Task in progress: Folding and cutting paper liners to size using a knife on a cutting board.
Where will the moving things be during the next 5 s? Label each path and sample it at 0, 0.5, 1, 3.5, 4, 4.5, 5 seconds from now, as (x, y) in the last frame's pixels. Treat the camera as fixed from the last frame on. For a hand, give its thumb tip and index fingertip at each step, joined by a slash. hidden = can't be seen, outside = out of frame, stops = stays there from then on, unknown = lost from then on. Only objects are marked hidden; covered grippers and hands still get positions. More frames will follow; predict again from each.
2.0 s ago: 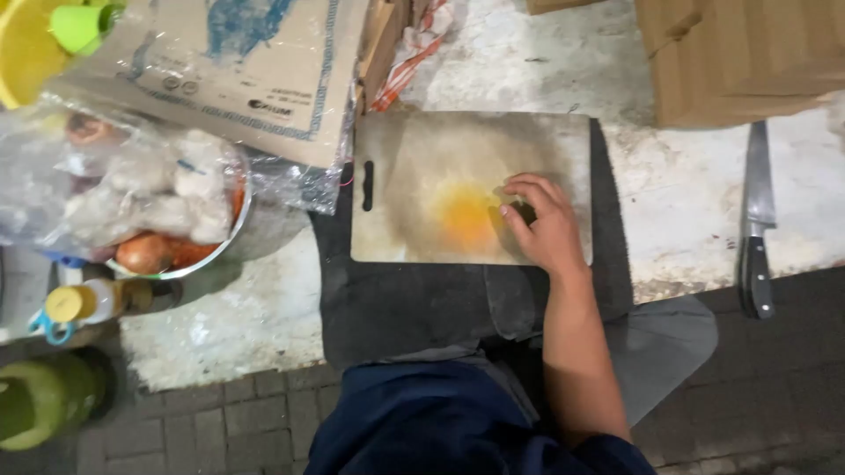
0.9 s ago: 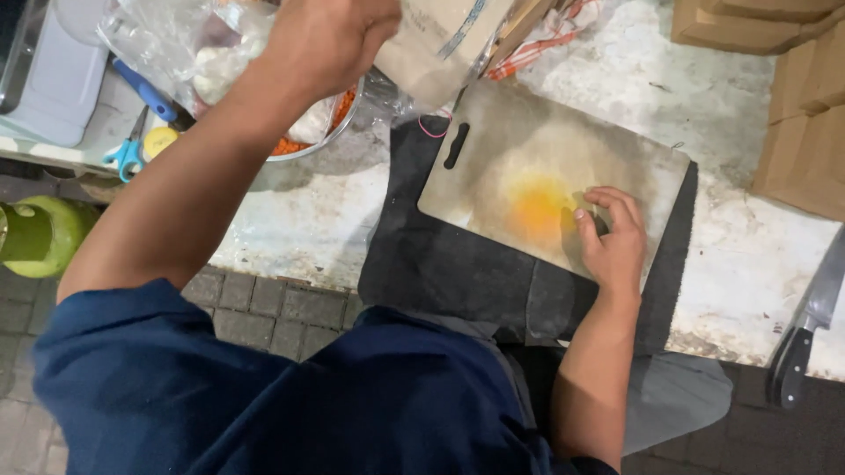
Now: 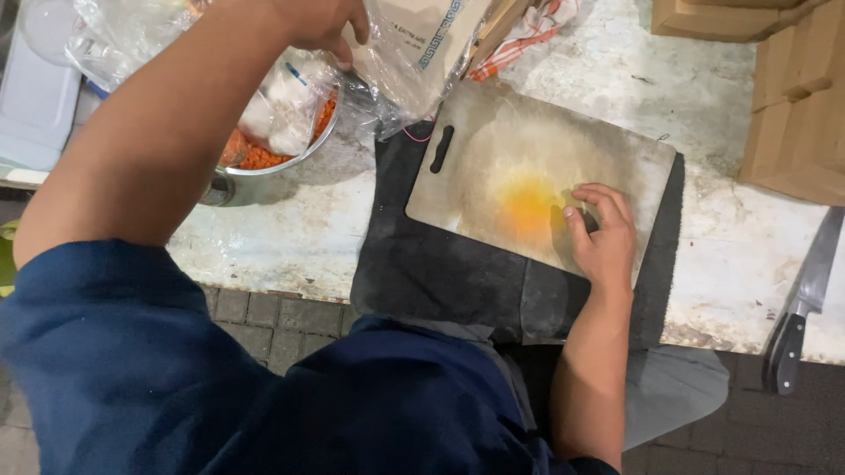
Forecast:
beige paper liner sheet: hidden hidden hidden (672, 224) (634, 204) (611, 178) (598, 183)
printed plastic pack of paper liners: (412, 45) (412, 48) (414, 48) (451, 33) stops
right hand: (571, 206)/(573, 196) (569, 205)/(576, 195) (568, 206)/(575, 196) (691, 268)/(736, 241) (698, 254)/(709, 243) (643, 289)/(670, 233) (641, 244)/(661, 219)

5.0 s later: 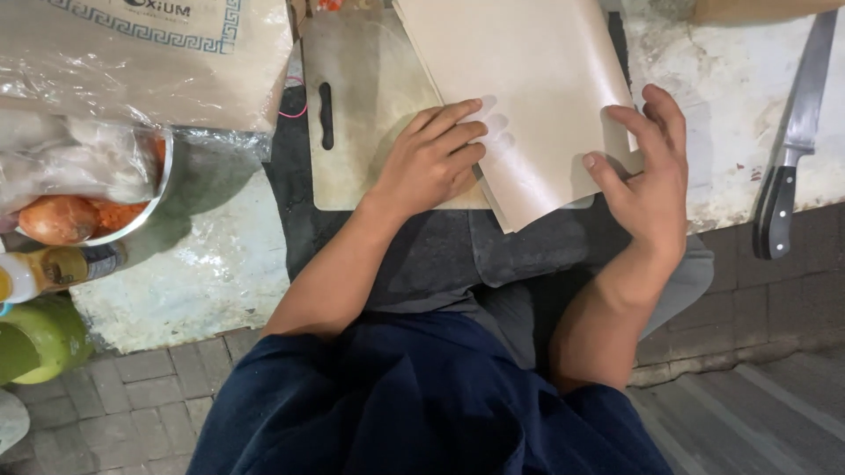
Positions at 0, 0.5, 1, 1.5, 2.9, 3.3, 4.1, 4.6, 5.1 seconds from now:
beige paper liner sheet: (522, 95) (521, 94) (525, 96) (530, 122) (502, 124) (502, 122) (499, 123) (498, 112) (496, 93)
left hand: (469, 146)/(475, 156) (464, 148)/(476, 155) (475, 160)/(479, 155) (488, 180)/(479, 158) (467, 163)/(471, 125) (454, 159)/(473, 130) (461, 206)/(489, 137) (517, 173)/(532, 95) (542, 145)/(561, 49)
right hand: (590, 154)/(607, 115) (588, 153)/(604, 116) (590, 148)/(611, 112) (593, 151)/(609, 117) (559, 161)/(590, 105) (529, 164)/(560, 110) (514, 177)/(555, 110) (516, 175)/(557, 107) (516, 176)/(550, 115)

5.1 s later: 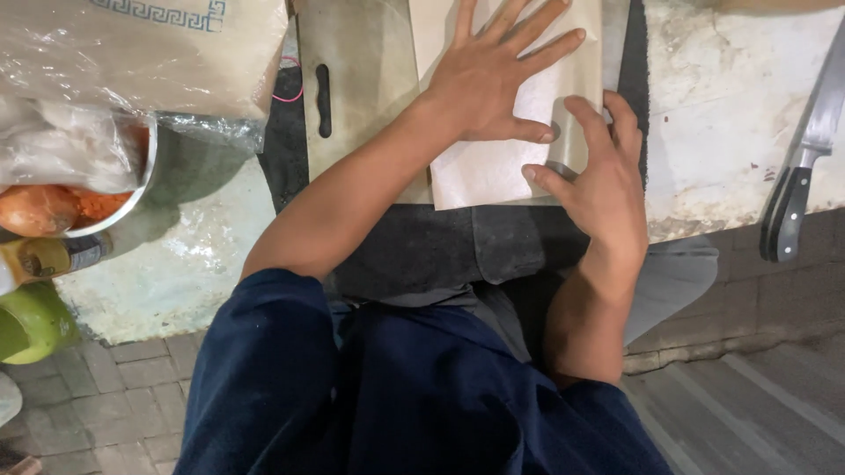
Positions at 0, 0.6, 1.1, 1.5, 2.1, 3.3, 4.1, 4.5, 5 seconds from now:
black-handled chef's knife: (811, 145) (811, 145) (811, 145) (811, 145) (811, 145) (811, 145) (811, 145) (811, 145) (797, 163)
beige paper liner sheet: (508, 79) (504, 70) (508, 59) (501, 53) (516, 60) (508, 72) (477, 123) (468, 113) (474, 86)
left hand: (555, 136)/(581, 32) (584, 89)/(619, 5) (587, 95)/(622, 7) (585, 94)/(619, 9) (574, 147)/(620, 71) (523, 242)/(575, 184) (491, 287)/(543, 229) (506, 280)/(555, 207) (489, 236)/(502, 203)
right hand: (527, 169)/(565, 105) (527, 170)/(564, 117) (570, 98)/(603, 34) (563, 210)/(600, 142) (652, 256)/(697, 227) outside (617, 53)/(591, 21) (732, 111)/(787, 68) (765, 200)/(796, 186)

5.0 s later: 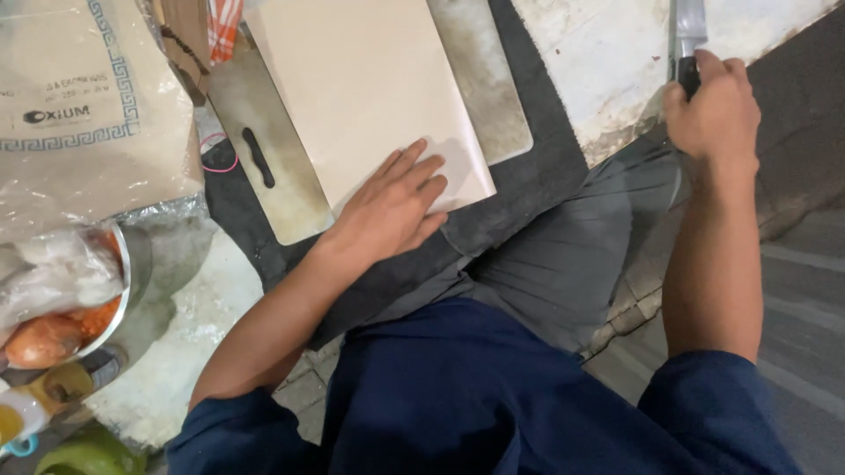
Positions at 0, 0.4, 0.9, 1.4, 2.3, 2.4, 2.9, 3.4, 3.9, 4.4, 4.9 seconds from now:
black-handled chef's knife: (689, 40) (643, 188) (554, 274) (527, 230) (495, 214) (502, 211) (508, 221) (515, 218) (514, 239) (507, 231) (522, 237)
beige paper liner sheet: (370, 92) (373, 98) (373, 94) (376, 92) (385, 83) (385, 80) (383, 89) (389, 90) (397, 119) (397, 114) (412, 151)
left hand: (442, 215)/(440, 182) (442, 212)/(432, 199) (453, 190)/(447, 186) (490, 167)/(462, 104) (497, 186)/(491, 105) (498, 183)/(491, 104) (500, 181)/(492, 105) (497, 181)/(495, 109) (486, 157)/(484, 85) (488, 152)/(484, 78) (491, 198)/(496, 119)
right hand: (678, 83)/(700, 59) (637, 255)/(639, 235) (579, 333)/(582, 305) (540, 288)/(544, 257) (492, 253)/(483, 260) (499, 251)/(490, 261) (505, 257)/(502, 271) (509, 257)/(505, 271) (509, 276)/(505, 290) (497, 247)/(496, 264) (513, 280)/(511, 296)

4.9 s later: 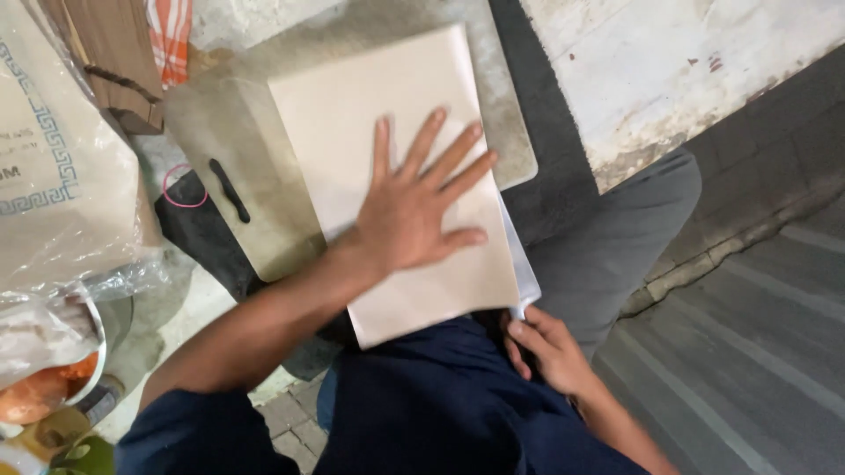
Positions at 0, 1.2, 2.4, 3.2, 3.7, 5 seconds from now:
black-handled chef's knife: (523, 274) (515, 249) (544, 239) (533, 236) (521, 194) (517, 185)
left hand: (489, 236)/(496, 149) (483, 218)/(496, 137) (474, 157)/(483, 90) (456, 131)/(485, 97) (457, 139)/(485, 87) (468, 132)/(494, 77)
right hand: (511, 319)/(508, 333) (505, 296)/(503, 310) (540, 299)/(534, 309) (539, 294)/(542, 307) (521, 253)/(531, 275) (517, 250)/(517, 269)

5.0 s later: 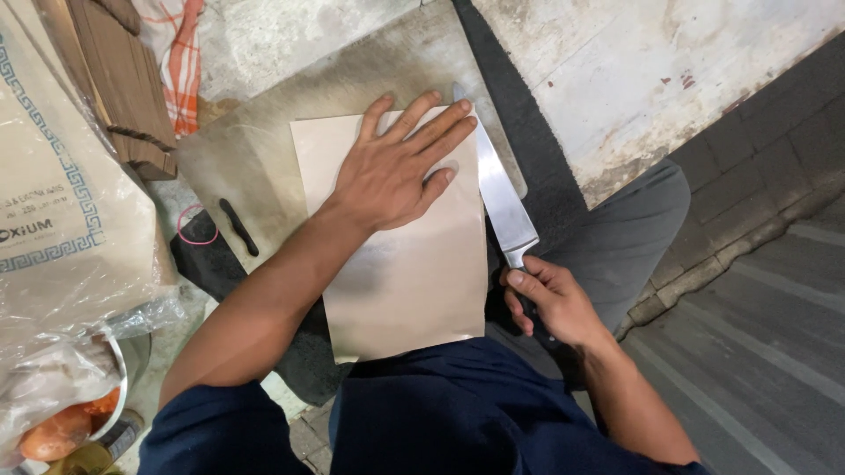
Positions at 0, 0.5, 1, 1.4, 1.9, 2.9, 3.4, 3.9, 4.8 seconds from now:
black-handled chef's knife: (506, 211) (604, 197) (554, 169) (504, 191) (490, 200) (569, 253) (598, 124) (570, 68) (581, 90)
beige paper liner sheet: (393, 231) (396, 231) (396, 245) (396, 245) (396, 245) (336, 238) (326, 209) (336, 205) (426, 106)
left hand: (454, 168)/(473, 117) (453, 172)/(455, 113) (494, 246)/(521, 222) (543, 282)/(562, 271) (541, 297)/(557, 289) (337, 98)/(357, 114) (305, 195)/(226, 145) (272, 192)/(231, 141) (419, 190)/(445, 158)
right hand: (510, 273)/(511, 291) (576, 263)/(561, 266) (580, 249)/(592, 204) (558, 286)/(562, 244) (552, 299)/(558, 258) (613, 322)/(614, 283) (635, 198)/(640, 161) (619, 132)/(621, 96) (531, 159)/(555, 129)

